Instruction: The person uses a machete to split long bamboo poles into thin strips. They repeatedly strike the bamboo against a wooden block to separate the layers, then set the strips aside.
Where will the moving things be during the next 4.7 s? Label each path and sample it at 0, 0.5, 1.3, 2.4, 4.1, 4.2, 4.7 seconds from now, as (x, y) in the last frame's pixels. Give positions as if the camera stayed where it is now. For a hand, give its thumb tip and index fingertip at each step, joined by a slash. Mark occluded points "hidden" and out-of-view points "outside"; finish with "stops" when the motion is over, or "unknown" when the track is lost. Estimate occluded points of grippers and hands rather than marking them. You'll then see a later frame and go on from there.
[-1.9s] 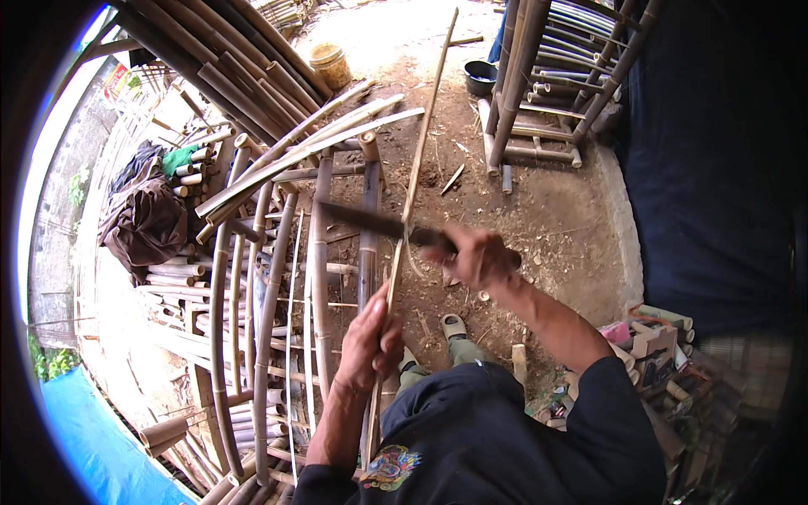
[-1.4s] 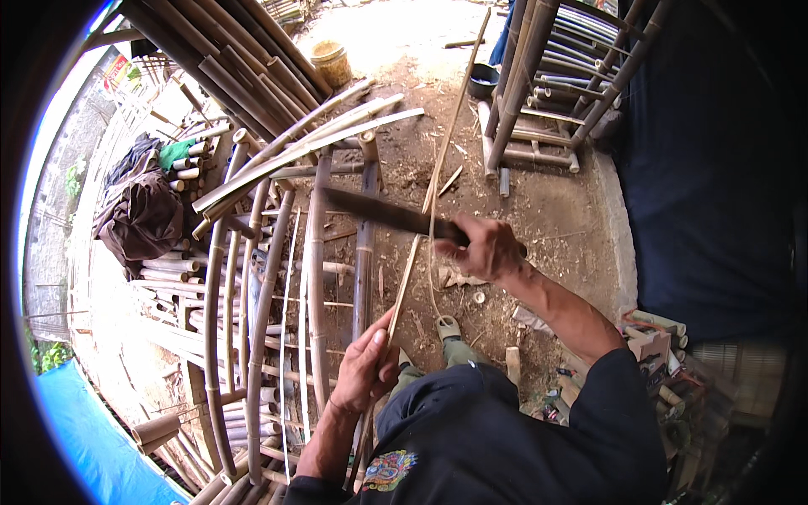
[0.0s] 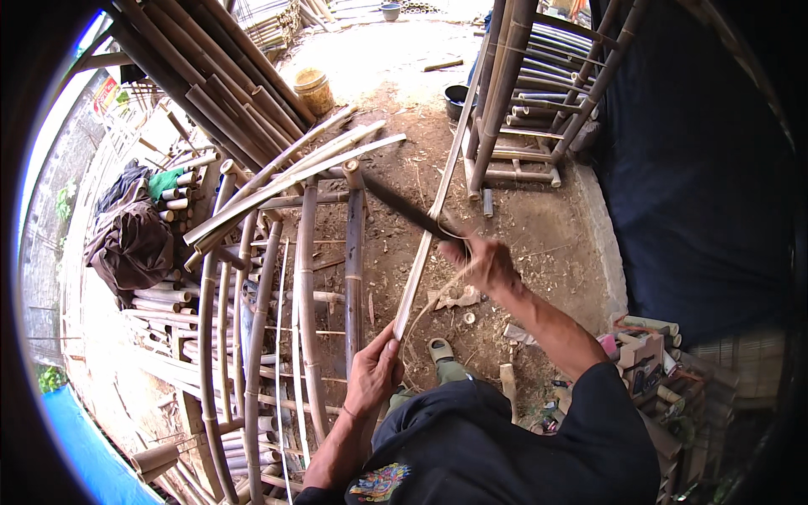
machete: (417, 216) (514, 145) (385, 264) (348, 219) (434, 185) (422, 196) (422, 259)
long bamboo strip: (420, 259) (451, 270) (280, 239) (352, 289) (398, 285) (395, 286) (410, 278)
left hand: (395, 341)/(398, 322) (366, 425)/(373, 410) (278, 219)/(279, 218) (345, 387)/(353, 378) (350, 452)/(359, 462) stops
right hand: (442, 260)/(457, 252) (520, 169)/(532, 174) (368, 284)/(367, 292) (364, 252)/(390, 257) (451, 216)/(469, 218) (445, 233)/(461, 228) (447, 228)/(465, 213)

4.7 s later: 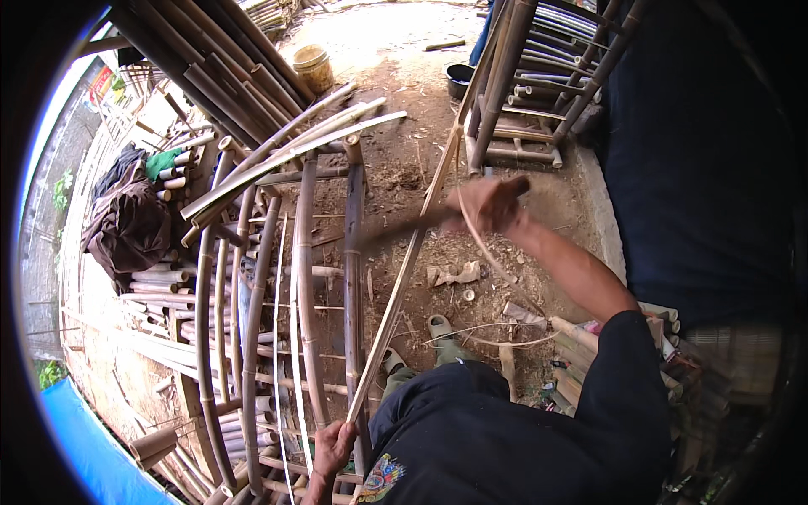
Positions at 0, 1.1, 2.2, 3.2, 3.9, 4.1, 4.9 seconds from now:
machete: (429, 220) (365, 276) (492, 103) (382, 281) (425, 179) (453, 134) (379, 272)
long bamboo strip: (417, 240) (357, 258) (411, 250) (383, 247) (386, 251) (407, 255) (393, 229)
left hand: (350, 421)/(354, 433) (359, 311)/(358, 300) (322, 431)/(323, 436) (374, 290)/(384, 285) (351, 399)/(357, 386) (341, 437)/(363, 436) (377, 279)/(386, 269)
right hand: (457, 188)/(475, 176) (377, 290)/(406, 273) (507, 123)/(528, 122) (399, 298)/(421, 282) (445, 201)/(462, 203) (472, 162)/(489, 167) (408, 278)/(426, 255)

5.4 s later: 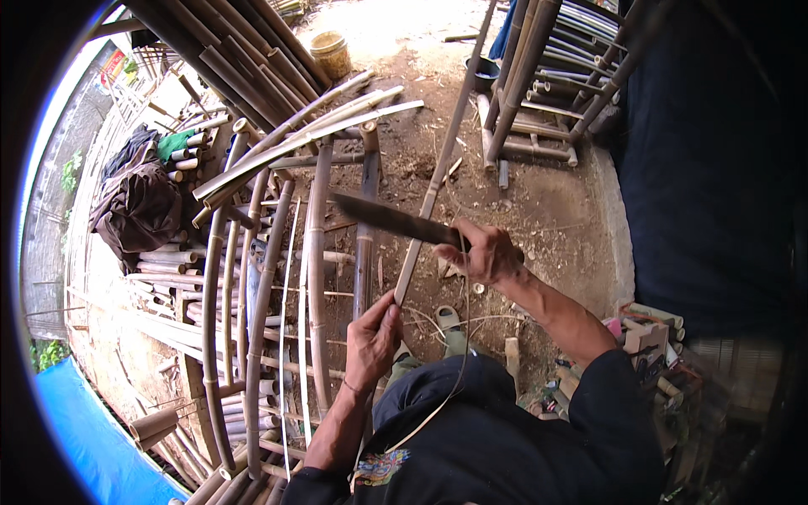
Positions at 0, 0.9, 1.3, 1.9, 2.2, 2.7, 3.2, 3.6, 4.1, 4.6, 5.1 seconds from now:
machete: (419, 229) (439, 203) (447, 193) (474, 163) (518, 136) (533, 148) (432, 223) (481, 151) (512, 137) (463, 207) (445, 259)
long bamboo strip: (418, 240) (409, 238) (426, 246) (417, 250) (429, 272) (405, 286) (417, 272) (436, 276) (433, 277) (413, 273) (435, 287)
left hand: (396, 314)/(398, 300) (368, 368)/(370, 360) (399, 323)/(397, 309) (364, 386)/(365, 380) (340, 420)/(346, 427) (369, 388)/(368, 385) (406, 311)/(413, 299) (396, 382)/(403, 374) (352, 450)/(363, 441) (406, 333)/(407, 333) (437, 318)/(435, 310)
right hand: (451, 231)/(464, 230) (525, 153)/(532, 166) (462, 223)/(479, 230) (490, 183)/(508, 185) (527, 159)/(545, 161) (543, 151)/(551, 169) (439, 252)/(460, 249) (494, 181)/(511, 190) (528, 151)/(545, 155) (478, 223)/(496, 223) (465, 263)/(482, 249)

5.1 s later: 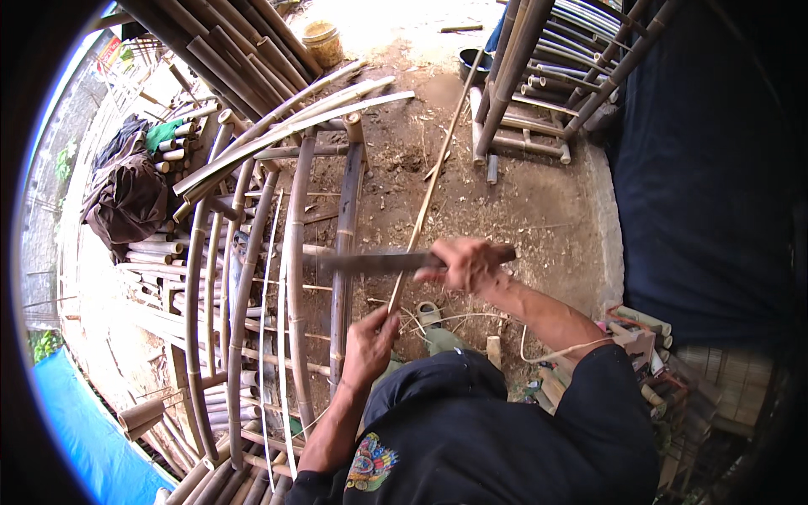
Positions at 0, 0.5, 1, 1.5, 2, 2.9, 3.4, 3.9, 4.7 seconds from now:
machete: (410, 261) (539, 148) (461, 187) (430, 44) (363, 22) (315, 247) (339, 209) (314, 199) (267, 491)
long bamboo strip: (398, 290) (445, 289) (393, 325) (380, 300) (347, 238) (326, 337) (362, 309) (278, 313) (310, 422)
left hand: (397, 323)/(398, 313) (360, 452)/(362, 452) (372, 373)/(369, 368) (344, 320)/(359, 336) (320, 249)/(331, 267) (273, 409)/(271, 392) outside outside (304, 442)/(309, 435)
right hand: (430, 266)/(451, 251) (545, 142)/(559, 157) (450, 160)/(454, 169) (409, 39)/(418, 43) (342, 14)/(341, 15) (312, 257)/(317, 257) (334, 215)/(339, 217) (320, 208)/(328, 202) (265, 486)/(269, 489)

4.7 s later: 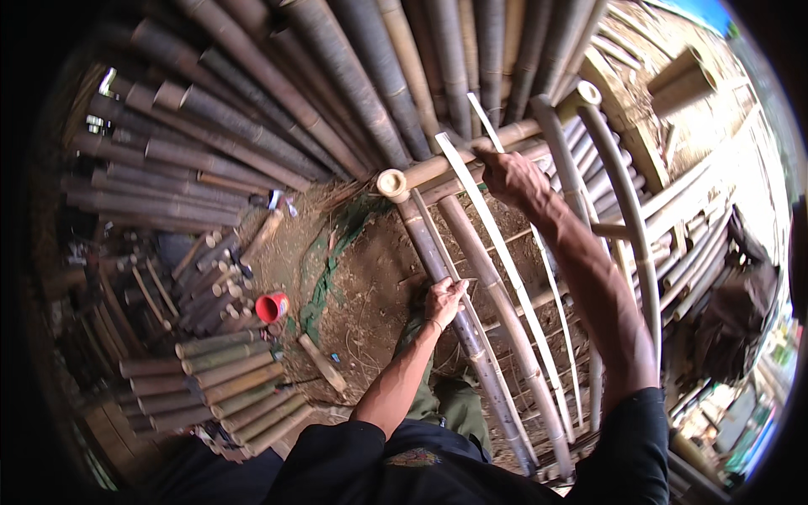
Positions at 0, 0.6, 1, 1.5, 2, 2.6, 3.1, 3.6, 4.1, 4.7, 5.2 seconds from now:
machete: (486, 157) (488, 171) (520, 354) (509, 402) (496, 404) (513, 377) (539, 357) (499, 414) (470, 435) (469, 458) (556, 473)
long bamboo strip: (470, 309) (467, 304) (466, 298) (459, 299) (455, 293) (456, 290) (464, 299) (412, 341) (412, 341) (412, 341) hidden
thin pale bamboo strip: (537, 240) (537, 240) (537, 240) (537, 240) (537, 240) (537, 240) (537, 240) (537, 240) (535, 277) (542, 292) (523, 306)
left hand: (464, 280)/(462, 289) (459, 270)/(441, 261) (444, 239)/(423, 214) (432, 246)/(413, 221) (437, 247)/(415, 223) (428, 250)/(409, 226) (443, 244)/(426, 228) (445, 304)/(449, 274) (575, 297)/(579, 292) (582, 319)/(589, 313) (562, 470)/(572, 470)
right hand: (495, 170)/(484, 161) (493, 186)/(489, 174) (513, 368)/(512, 365) (500, 413)/(498, 418) (487, 416)/(498, 403) (508, 387)/(517, 377) (531, 370)/(543, 360) (480, 429)/(498, 420) (452, 442)/(468, 439) (452, 462)/(462, 467) (543, 481)/(557, 473)

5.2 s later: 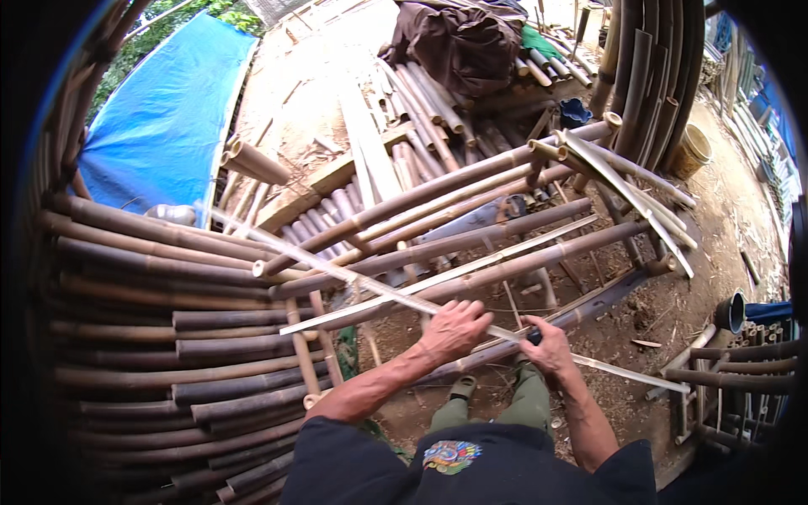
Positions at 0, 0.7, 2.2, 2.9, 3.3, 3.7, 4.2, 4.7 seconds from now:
machete: (520, 322) (586, 457) outside (601, 498) (594, 450) (597, 426) (599, 426) (570, 432)
thin pale bamboo strip: (436, 309) (463, 377) outside (581, 482) (619, 439) (569, 401) (553, 404) (561, 391)
left hand: (482, 332)/(488, 317) (201, 405)/(280, 398) unknown
right hand: (524, 340)/(526, 318) (554, 482)/(579, 472) outside outside (585, 464)/(576, 468) (587, 442)/(580, 447) (588, 441)/(584, 445) (561, 442)/(556, 445)

